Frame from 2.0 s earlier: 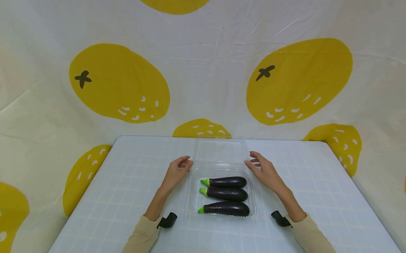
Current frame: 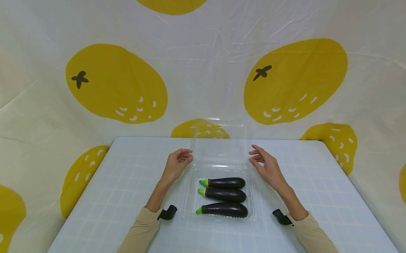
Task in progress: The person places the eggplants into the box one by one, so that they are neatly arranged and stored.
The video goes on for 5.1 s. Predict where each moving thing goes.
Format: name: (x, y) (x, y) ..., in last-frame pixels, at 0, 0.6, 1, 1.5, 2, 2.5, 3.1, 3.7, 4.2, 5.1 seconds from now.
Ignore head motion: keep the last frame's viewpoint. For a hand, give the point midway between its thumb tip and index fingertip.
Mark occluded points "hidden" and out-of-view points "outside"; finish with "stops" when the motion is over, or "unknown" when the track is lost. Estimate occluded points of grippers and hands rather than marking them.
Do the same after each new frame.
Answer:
clear plastic clamshell box lid: (221, 142) (221, 143) (222, 145) (223, 149) (223, 157) (222, 171) (222, 182) (221, 190) stops
left hand: (191, 156) (190, 157) (189, 159) (188, 161) (187, 163) (187, 165) (188, 171) (188, 174) (187, 182) (185, 204)
right hand: (251, 155) (253, 155) (254, 158) (255, 162) (257, 168) (258, 173) (254, 179) (253, 184) (256, 188) (258, 207)

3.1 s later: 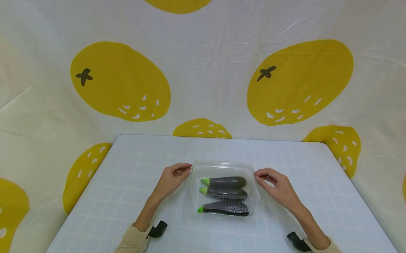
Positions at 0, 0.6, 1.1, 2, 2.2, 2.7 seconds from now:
clear plastic clamshell box lid: (223, 182) (223, 190) stops
left hand: (190, 171) (189, 173) (189, 182) (186, 204) (186, 211) (186, 220)
right hand: (256, 179) (255, 185) (257, 189) (259, 208) (259, 212) (258, 224)

